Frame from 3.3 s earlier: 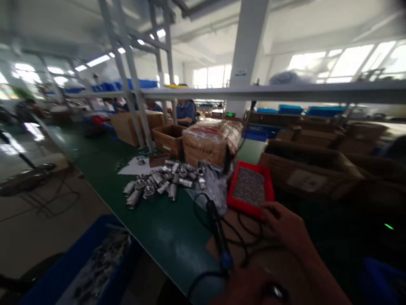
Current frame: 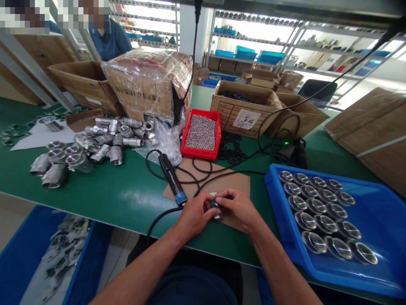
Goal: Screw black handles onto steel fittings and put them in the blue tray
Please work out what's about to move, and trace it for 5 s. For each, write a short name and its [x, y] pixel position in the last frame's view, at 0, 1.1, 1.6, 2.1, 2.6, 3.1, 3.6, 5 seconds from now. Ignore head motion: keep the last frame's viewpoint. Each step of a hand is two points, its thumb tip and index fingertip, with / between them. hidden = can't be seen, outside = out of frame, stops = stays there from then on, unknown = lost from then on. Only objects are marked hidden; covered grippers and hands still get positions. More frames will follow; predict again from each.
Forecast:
black and blue electric screwdriver: [172, 180] [172, 180] [172, 180] [172, 180] [172, 180] [172, 180] [172, 180] [215, 176]
right hand: [215, 198]/[217, 199] [198, 139]/[196, 133] [196, 132]/[199, 136] [206, 152]/[208, 153] [220, 198]/[217, 199] [214, 203]/[216, 197] [219, 211]/[217, 199] [219, 211]/[219, 199]

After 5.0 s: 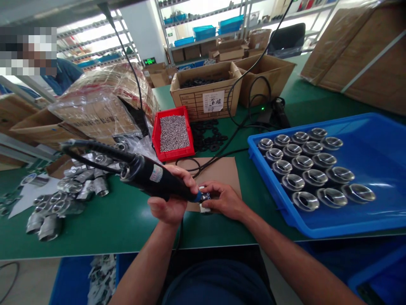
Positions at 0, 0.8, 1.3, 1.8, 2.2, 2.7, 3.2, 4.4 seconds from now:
steel fitting with black handle attached: [205, 201] [204, 199] [205, 200] [203, 200] [203, 203] [204, 202] [204, 201] [219, 228]
black and blue electric screwdriver: [162, 181] [161, 187] [162, 175] [164, 178] [156, 177] [157, 183] [154, 191] [155, 188]
left hand: [142, 204]/[181, 174] [163, 206]/[187, 177] [142, 205]/[183, 170] [166, 199]/[190, 172] [142, 203]/[181, 171] [147, 208]/[183, 176] [160, 214]/[187, 179] [164, 187]/[150, 178]
right hand: [202, 206]/[201, 193] [201, 205]/[200, 193] [202, 206]/[201, 195] [200, 205]/[198, 194] [200, 206]/[199, 195] [200, 206]/[199, 194] [200, 205]/[199, 196] [215, 241]/[212, 213]

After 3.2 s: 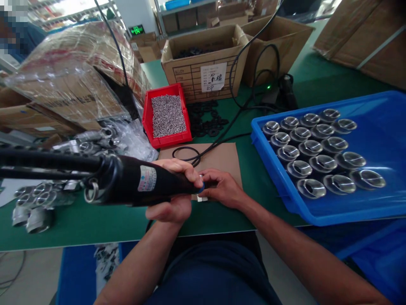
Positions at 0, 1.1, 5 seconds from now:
steel fitting with black handle attached: [202, 191] [219, 219] hidden
left hand: [146, 218]/[182, 169] [158, 176]/[143, 167] unknown
right hand: [198, 195]/[197, 185] [214, 232]/[212, 203] unknown

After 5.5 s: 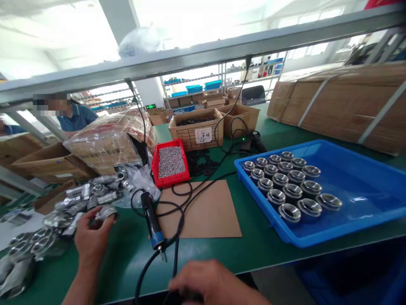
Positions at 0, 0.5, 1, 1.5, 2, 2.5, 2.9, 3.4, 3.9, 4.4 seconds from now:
steel valve fitting: [106, 213] [209, 214] [210, 215] [205, 214] [195, 216] [193, 213] [194, 216] [195, 218] [194, 215] [196, 214]
black handle: hidden hidden hidden [195, 184] [196, 209] [192, 210] [193, 211] [192, 207] [193, 211] [196, 210]
left hand: [114, 212]/[101, 207] [212, 234]/[211, 199] [205, 163]/[202, 164] [196, 183]/[198, 181] [194, 210]/[194, 209] [193, 219]/[195, 206] [194, 219]/[194, 209] [188, 213]/[200, 208] [193, 219]/[197, 205] [192, 215]/[196, 208]
right hand: [180, 300]/[169, 284] [206, 220]/[200, 193] [205, 218]/[200, 206] [210, 228]/[196, 200] [199, 228]/[191, 196] [196, 229]/[191, 194] [198, 229]/[191, 194] [198, 228]/[192, 194] [196, 229]/[192, 191] [200, 226]/[194, 189]

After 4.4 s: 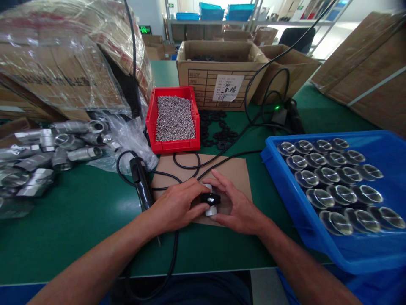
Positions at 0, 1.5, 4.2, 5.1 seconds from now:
right hand: [213, 217]/[212, 171] [211, 217]/[212, 170] [173, 125]/[176, 125] [209, 196]/[214, 195]

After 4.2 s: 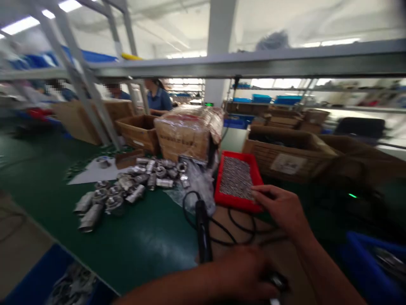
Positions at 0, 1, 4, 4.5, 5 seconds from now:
steel valve fitting: [275, 290] [281, 292] [304, 300] [281, 291] [276, 287]
black handle: [278, 280] [278, 281] [297, 287] [278, 280] [274, 278]
left hand: [284, 304]/[283, 280] [278, 293]/[280, 278] unknown
right hand: [254, 192]/[251, 190] [285, 281]/[288, 282] [292, 281]/[293, 279] [287, 274]/[285, 274] [277, 268]/[282, 273]

